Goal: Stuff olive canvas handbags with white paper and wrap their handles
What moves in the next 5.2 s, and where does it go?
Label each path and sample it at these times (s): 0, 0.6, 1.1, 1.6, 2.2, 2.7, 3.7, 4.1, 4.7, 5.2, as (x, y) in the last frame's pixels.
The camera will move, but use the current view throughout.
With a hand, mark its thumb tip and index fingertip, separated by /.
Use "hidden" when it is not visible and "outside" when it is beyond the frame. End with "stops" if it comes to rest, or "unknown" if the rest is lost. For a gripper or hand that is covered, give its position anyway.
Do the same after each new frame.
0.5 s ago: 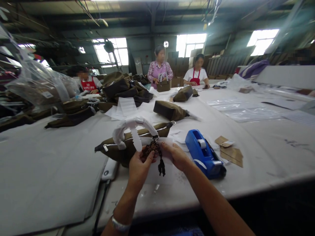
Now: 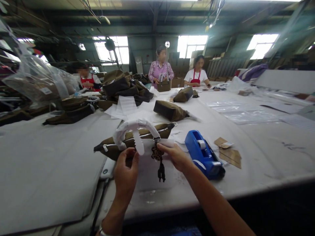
white wrapping sheet: (150, 169) (160, 170) (158, 171) (152, 165) (154, 151) (150, 175) (149, 169) (149, 169) (148, 168) (147, 172)
left hand: (140, 152)/(135, 149) (158, 151)/(157, 149) (155, 153)/(155, 150) (154, 156)/(151, 144) (154, 157)/(150, 142) (157, 158)/(154, 156) (156, 155)/(153, 154) (157, 155)/(153, 153) (156, 155)/(154, 154) (156, 158)/(154, 153)
right hand: (157, 145)/(155, 144) (159, 147)/(156, 145) (160, 152)/(158, 147) (156, 149)/(157, 154) (154, 153)/(156, 160) (154, 151)/(155, 162) (227, 164)/(224, 165) (217, 176)/(216, 182) (153, 147)/(155, 152) (156, 146)/(161, 156)

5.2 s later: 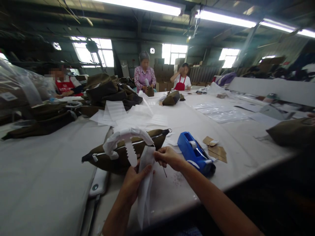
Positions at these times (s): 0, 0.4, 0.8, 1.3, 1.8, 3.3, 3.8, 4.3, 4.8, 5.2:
white wrapping sheet: (145, 180) (146, 181) (147, 182) (149, 178) (151, 180) (146, 170) (147, 172) stops
left hand: (153, 164)/(151, 159) (155, 165)/(151, 159) (155, 162)/(152, 160) (158, 162)/(153, 163) (150, 164)/(152, 162) (153, 178)/(143, 169) (151, 184)/(145, 174) (150, 183)/(144, 171) (148, 181)/(138, 168) (149, 181)/(139, 167)
right hand: (152, 152)/(158, 161) (156, 152)/(154, 159) (157, 162)/(152, 159) (152, 193)/(153, 189) (153, 184)/(152, 187) (207, 177)/(205, 178) (147, 180)/(151, 185) (157, 175)/(161, 172) (158, 179)/(156, 167) (161, 185)/(159, 166)

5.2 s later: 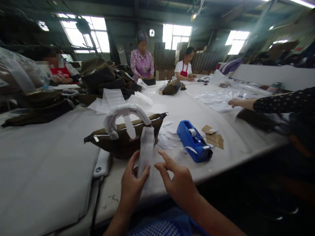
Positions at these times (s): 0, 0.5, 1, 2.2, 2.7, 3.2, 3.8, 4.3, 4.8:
olive canvas handbag: (125, 139) (126, 139) (120, 139) (131, 135) (130, 135) (128, 135) (127, 138) (130, 146) (128, 144)
white wrapping sheet: (146, 157) (147, 156) (145, 151) (148, 140) (148, 139) (148, 137) (153, 138) stops
brown cardboard hang tag: hidden hidden hidden (212, 136) (212, 136) (239, 118) (148, 154) (144, 147) (143, 146)
left hand: (149, 164)/(139, 152) (150, 166)/(137, 147) (148, 160)/(135, 146) (158, 144)/(156, 135) (158, 144)/(157, 136) (159, 141)/(157, 133) (108, 137)/(109, 131) (123, 141)/(137, 138) (105, 151)/(104, 152)
right hand: (160, 167)/(158, 150) (146, 161)/(151, 141) (185, 143)/(181, 140) (210, 130)/(209, 129) (210, 135)/(211, 132) (235, 118)/(234, 118) (139, 139)/(139, 142) (133, 138)/(131, 139) (140, 139)/(139, 141)

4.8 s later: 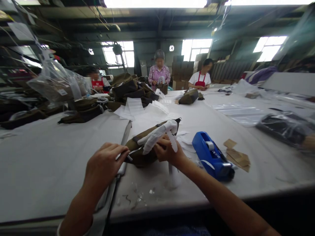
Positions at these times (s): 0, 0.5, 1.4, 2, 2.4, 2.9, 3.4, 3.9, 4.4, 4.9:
olive canvas handbag: (146, 147) (146, 142) (146, 144) (147, 139) stops
brown cardboard hang tag: (158, 151) hidden hidden hidden hidden (143, 153) (145, 151) stops
left hand: (127, 150)/(126, 151) (156, 156)/(158, 155) (148, 161)/(154, 157) (143, 143)/(146, 140) (141, 142)/(142, 139) (141, 142)/(142, 140) (143, 143)/(143, 142) (142, 144)/(142, 144) (142, 145)/(142, 144) (140, 145)/(140, 146)
right hand: (156, 145)/(155, 146) (154, 147)/(151, 147) (156, 144)/(153, 145) (148, 152)/(144, 148) (142, 147)/(142, 145) (145, 141)/(145, 142) (147, 139)/(148, 136) (144, 140)/(147, 137) (142, 142)/(145, 138) (143, 143)/(143, 142)

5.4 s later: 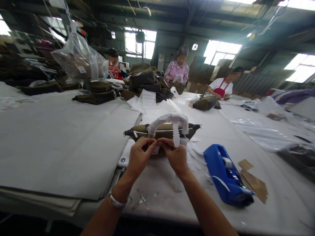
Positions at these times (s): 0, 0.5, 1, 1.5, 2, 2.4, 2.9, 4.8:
olive canvas handbag: (163, 136) (159, 140) (163, 161) (164, 166) (161, 169) (160, 170) (222, 130) (222, 130)
white wrapping sheet: (185, 147) (185, 147) (191, 151) (184, 138) (178, 151) (226, 118) stops
brown cardboard hang tag: (156, 149) (153, 155) (153, 155) (165, 159) (162, 149) (160, 143) stops
left hand: (156, 143)/(156, 142) (141, 140)/(141, 135) (154, 146)/(154, 137) (151, 134)/(152, 127) (169, 149)/(170, 143) (146, 143)/(144, 141) (208, 131)/(216, 127) (126, 61)/(126, 60)
right hand: (160, 143)/(159, 140) (190, 138)/(187, 132) (188, 145)/(185, 140) (155, 148)/(159, 137) (173, 147)/(175, 137) (195, 151)/(194, 146) (235, 123)/(233, 116) (151, 134)/(146, 134)

